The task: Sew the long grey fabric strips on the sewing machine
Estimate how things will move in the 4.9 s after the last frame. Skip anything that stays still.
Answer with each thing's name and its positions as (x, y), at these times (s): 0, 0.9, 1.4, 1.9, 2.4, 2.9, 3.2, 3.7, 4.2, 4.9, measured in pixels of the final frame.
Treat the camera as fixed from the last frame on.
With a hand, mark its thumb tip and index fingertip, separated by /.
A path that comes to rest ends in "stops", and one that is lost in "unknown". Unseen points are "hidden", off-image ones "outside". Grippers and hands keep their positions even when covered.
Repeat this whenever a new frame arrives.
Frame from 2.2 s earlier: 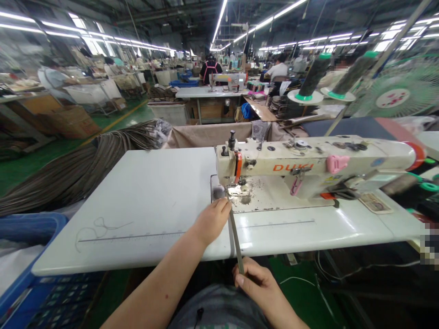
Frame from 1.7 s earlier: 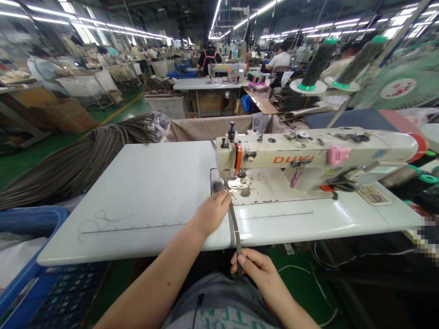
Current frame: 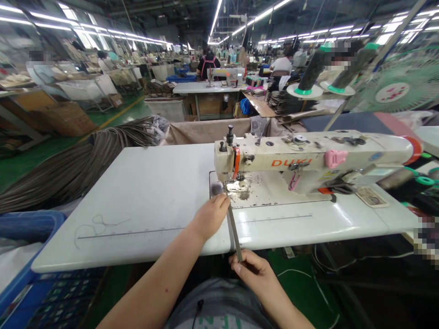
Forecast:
right hand: (233, 263)/(233, 268) (236, 257)/(232, 271) (238, 255)/(233, 272) (233, 266)/(236, 278) (238, 261)/(235, 268) (237, 260)/(235, 275) (238, 260)/(235, 276) (239, 258)/(236, 277) (237, 274)/(233, 277) (241, 265)/(231, 270)

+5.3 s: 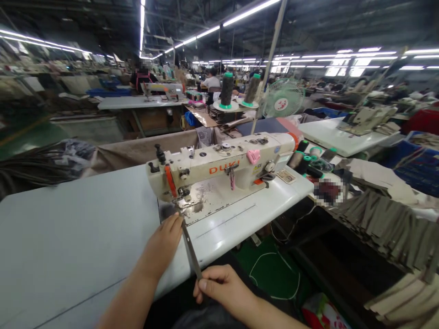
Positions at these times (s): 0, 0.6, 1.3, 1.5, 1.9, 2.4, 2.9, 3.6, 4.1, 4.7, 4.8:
right hand: (199, 281)/(194, 295) (196, 279)/(197, 299) (192, 290)/(198, 301) (194, 279)/(191, 285) (194, 280)/(194, 295) (196, 277)/(197, 299) (195, 278)/(197, 300) (190, 298)/(196, 303) (198, 283)/(192, 296) stops

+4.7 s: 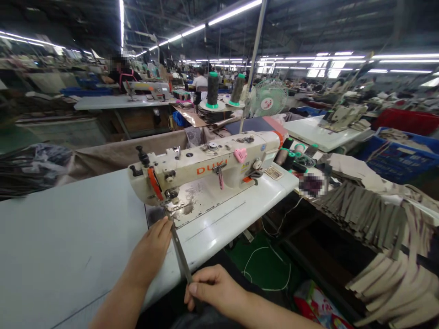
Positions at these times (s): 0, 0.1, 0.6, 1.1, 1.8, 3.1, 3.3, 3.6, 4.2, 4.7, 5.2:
long grey fabric strip: (180, 253) (181, 254) (182, 252) (182, 253) (181, 252) (182, 250) (182, 251) (182, 253) (176, 234) hidden hidden
right hand: (188, 286)/(186, 301) (187, 285)/(186, 301) (186, 282)/(189, 302) (183, 293)/(192, 303) (186, 285)/(182, 297) (184, 280)/(188, 297) (183, 282)/(188, 297) (184, 284)/(188, 297) (183, 287)/(189, 299) stops

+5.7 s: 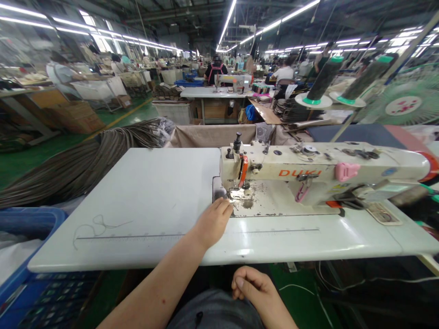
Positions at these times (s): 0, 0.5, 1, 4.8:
right hand: (234, 275)/(234, 290) (234, 274)/(234, 288) (266, 289)/(263, 291) outside

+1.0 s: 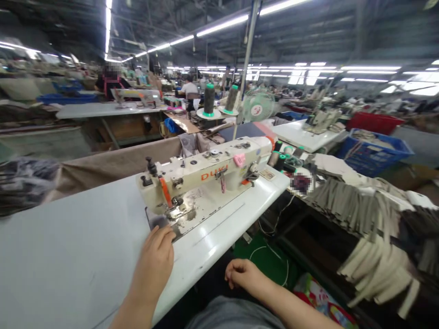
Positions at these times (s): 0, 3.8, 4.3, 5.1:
bundle of grey fabric strips: (364, 208) (356, 192) (372, 196) (346, 187)
right hand: (229, 275)/(227, 279) (343, 201)/(350, 206) (362, 188)/(367, 191) (329, 205)/(332, 204)

